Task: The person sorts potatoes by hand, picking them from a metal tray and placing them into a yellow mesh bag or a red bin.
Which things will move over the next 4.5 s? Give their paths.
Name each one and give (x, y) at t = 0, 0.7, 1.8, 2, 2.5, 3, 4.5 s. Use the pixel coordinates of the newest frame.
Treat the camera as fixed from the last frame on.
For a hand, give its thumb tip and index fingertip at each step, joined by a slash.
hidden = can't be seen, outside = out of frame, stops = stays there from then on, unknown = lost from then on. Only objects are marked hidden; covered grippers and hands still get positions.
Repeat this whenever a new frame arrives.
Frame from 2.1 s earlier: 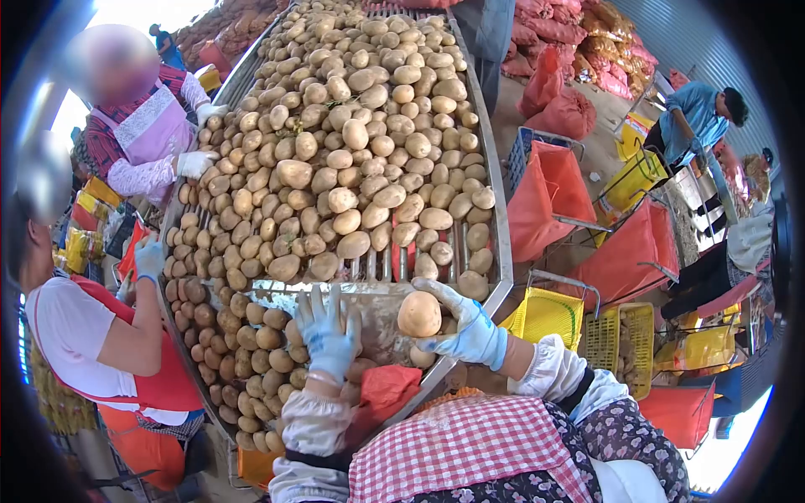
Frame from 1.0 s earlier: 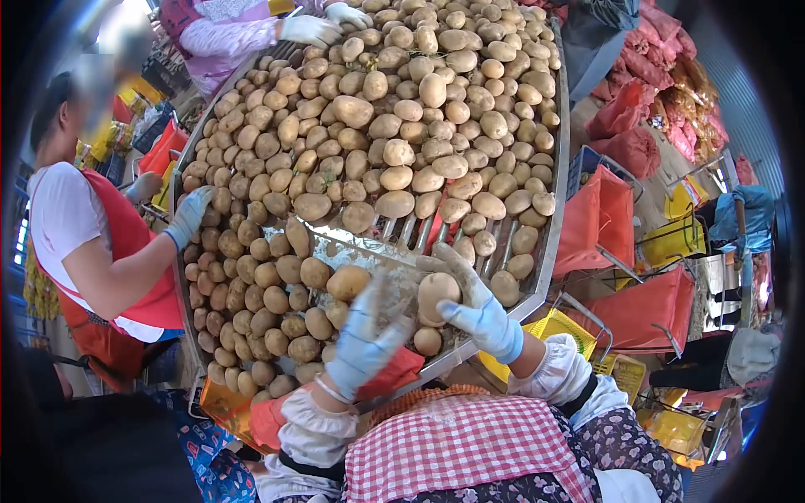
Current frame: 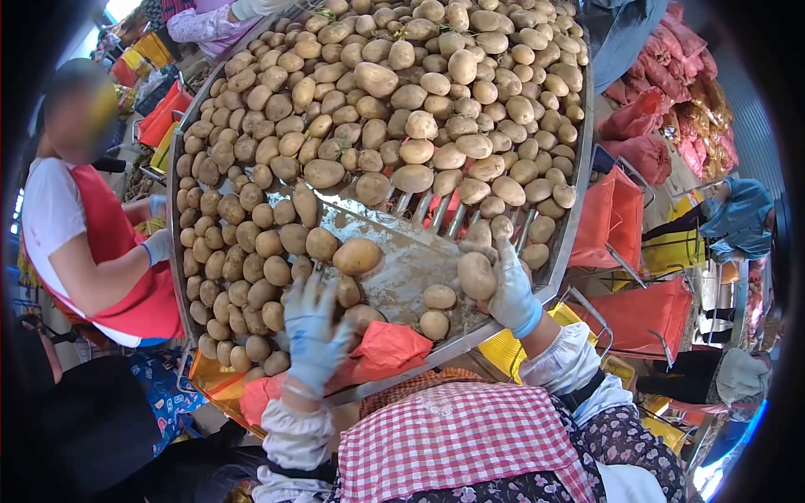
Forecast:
oval potato: (475, 275) (399, 256) (399, 256) (399, 256) hidden hidden hidden
handful of potatoes: hidden (438, 281) (427, 283) (428, 283) (394, 290) (384, 268) (400, 267)
left hand: (339, 311)/(325, 279) (319, 296)/(314, 265) (350, 304)/(341, 270) (302, 303)/(290, 286) (333, 276)/(334, 247) (239, 249)/(220, 226) (250, 180)/(249, 173)
right hand: (502, 243)/(464, 251) (448, 259)/(426, 265) (458, 239)/(396, 257) (465, 236)/(402, 257) (412, 234)/(358, 255) (403, 215)/(352, 241) (426, 223)/(384, 239)

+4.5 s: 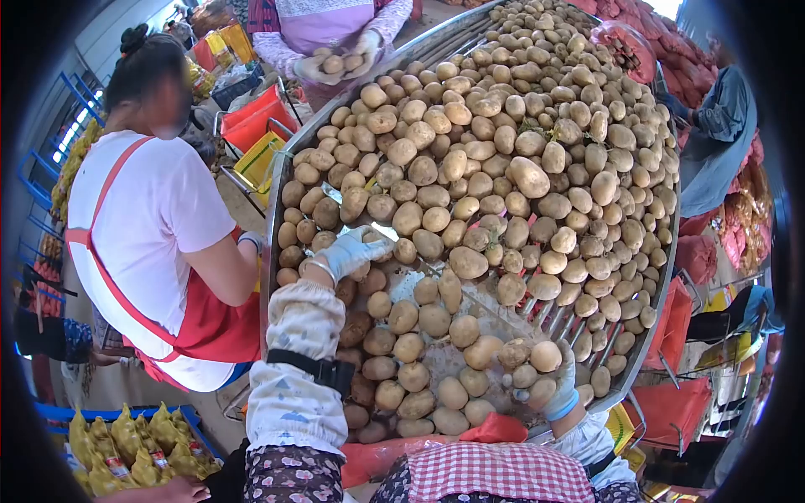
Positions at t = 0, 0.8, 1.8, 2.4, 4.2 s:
handful of potatoes: (531, 371) (545, 370) (597, 396) (692, 397) hidden
left hand: (391, 247)/(379, 232) (425, 265)/(408, 233) (600, 365)/(600, 380) (707, 372)/(694, 396) (513, 377)/(509, 355)
right hand: (561, 338)/(520, 343) (578, 337)/(537, 337) (627, 378)/(603, 375) (707, 396)/(697, 378) (600, 371)/(588, 368)

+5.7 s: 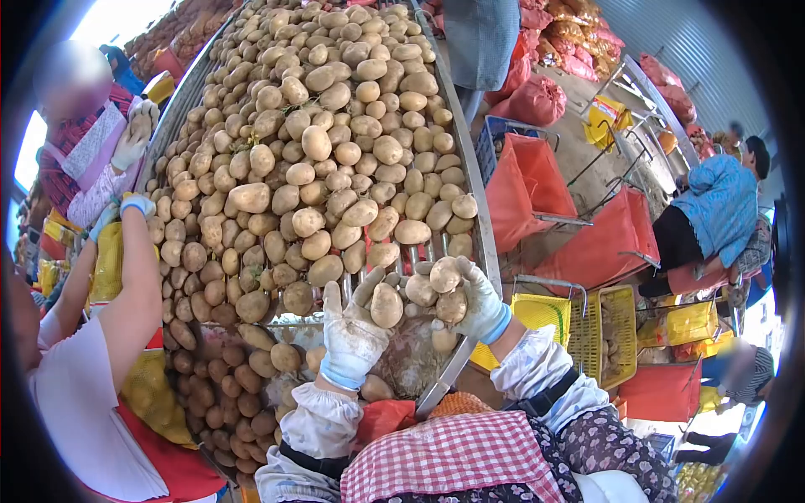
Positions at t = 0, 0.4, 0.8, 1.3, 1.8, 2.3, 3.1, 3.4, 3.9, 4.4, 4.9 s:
handful of small potatoes: (438, 289) (501, 288) (550, 278) (572, 197) (553, 276) (563, 129) hidden hidden hidden hidden hidden
oval potato: (386, 304) (440, 306) (483, 295) (498, 269) hidden hidden hidden hidden hidden hidden hidden
handful of large potatoes: hidden hidden hidden hidden hidden hidden hidden hidden (396, 271) (352, 356) (380, 382)
left hand: (328, 284)/(379, 270) (399, 281)/(441, 271) (440, 267)/(481, 260) (507, 275)/(481, 242) (516, 292)/(514, 254) (377, 336)/(352, 317) (342, 381)/(320, 354) (297, 370)/(283, 346) (237, 311)/(243, 302) (301, 363)/(306, 325) (374, 390)/(338, 357)
right hand: (464, 257)/(423, 269) (530, 253)/(484, 269) (576, 255)/(561, 276) (578, 181)/(565, 186) (572, 253)/(547, 262) (570, 115)/(559, 118) (379, 281)/(372, 260) (351, 276)/(344, 244) (386, 257)/(380, 255) (334, 340)/(328, 327) (371, 337)/(349, 369)

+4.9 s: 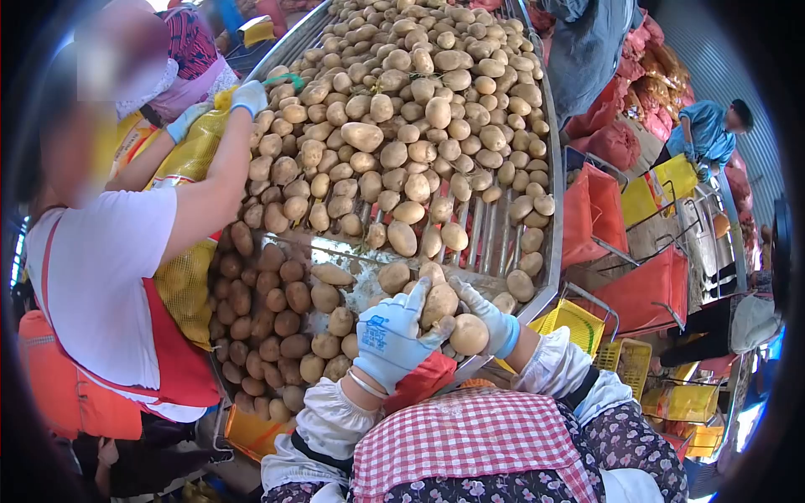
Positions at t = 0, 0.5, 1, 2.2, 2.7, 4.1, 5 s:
handful of large potatoes: (453, 317) (469, 309) (467, 307) (568, 343) hidden hidden hidden
round tan potato: hidden hidden hidden hidden hidden (392, 314) (331, 313)
left hand: (448, 320)/(425, 280) (396, 269)/(389, 246) (447, 289)/(453, 272) (407, 335)/(388, 294) (399, 333)/(397, 302) (343, 350)/(323, 320) (343, 336)/(306, 310)
right hand: (456, 274)/(423, 302) (480, 275)/(442, 283) (495, 282)/(450, 287) (596, 323)/(605, 311) (458, 306)/(443, 297) (431, 349)/(410, 322) (331, 316)/(323, 294)

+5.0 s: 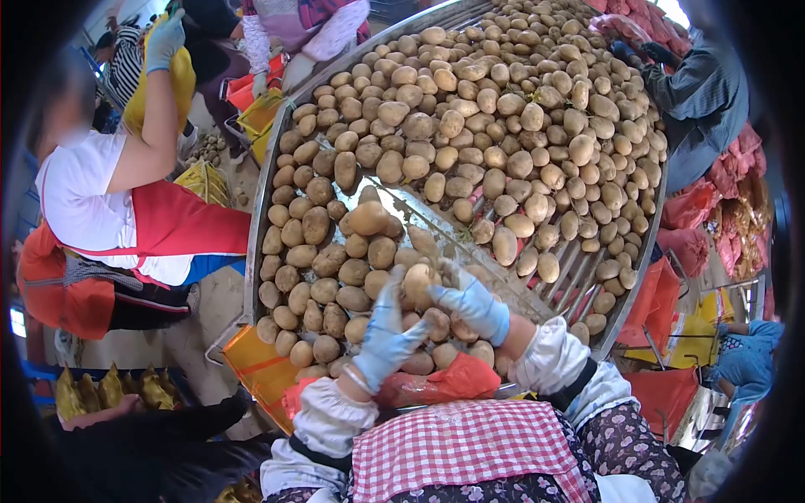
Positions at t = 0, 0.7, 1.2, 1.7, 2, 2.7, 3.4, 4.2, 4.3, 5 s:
round tan potato: (420, 287) (427, 290) (435, 286) (444, 306) (468, 279) hidden hidden hidden hidden hidden
left hand: (425, 315)/(398, 272) (424, 292)/(429, 269) (436, 280)/(441, 262) (454, 309)/(454, 279) (419, 251)/(405, 226) (383, 275)/(364, 245) (356, 224)/(357, 202) (351, 177)/(352, 159) (349, 148)/(348, 132) (362, 138)/(359, 133)
right hand: (426, 291)/(421, 265) (465, 254)/(457, 268) (454, 291)/(454, 271) (461, 329)/(468, 318) (496, 250)/(460, 256) (447, 268)/(450, 263) (475, 219)/(468, 200) (394, 262)/(398, 242) (392, 261)/(398, 245) (404, 268)/(399, 249)

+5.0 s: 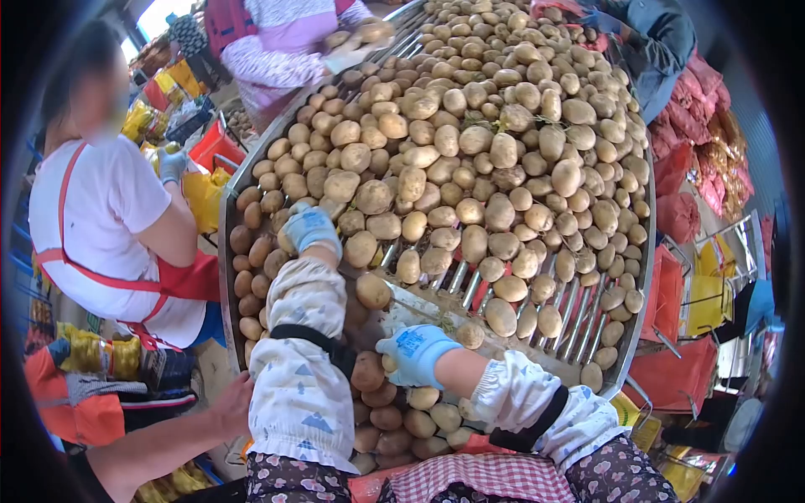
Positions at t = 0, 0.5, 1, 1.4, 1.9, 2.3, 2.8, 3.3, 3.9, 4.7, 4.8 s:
handful of potatoes: (389, 362) (551, 384) (592, 409) (636, 405) (650, 429) (669, 404) (683, 340) (635, 416) (692, 333) (628, 376) (592, 382)
handful of potatoes: hidden hidden (448, 310) (626, 375) (686, 344) (664, 355) (663, 345) (642, 388) hidden hidden hidden
left hand: (315, 223)/(310, 216) (337, 239)/(320, 228) (426, 288)/(459, 281) (631, 344)/(633, 359) (701, 322)/(691, 332) (674, 338)/(671, 344) (671, 320)/(668, 321) (648, 387)/(647, 377) (697, 342)/(705, 313) (633, 388)/(618, 335) (599, 390)/(589, 351)
right hand: (395, 376)/(385, 351) (574, 360)/(542, 348) (625, 377)/(589, 379) (659, 378)/(640, 376) (665, 411)/(651, 416) (683, 390)/(674, 395) (702, 324)/(688, 318) (645, 394)/(639, 387) (704, 325)/(699, 317) (655, 392)/(642, 347) (639, 380)/(619, 353)

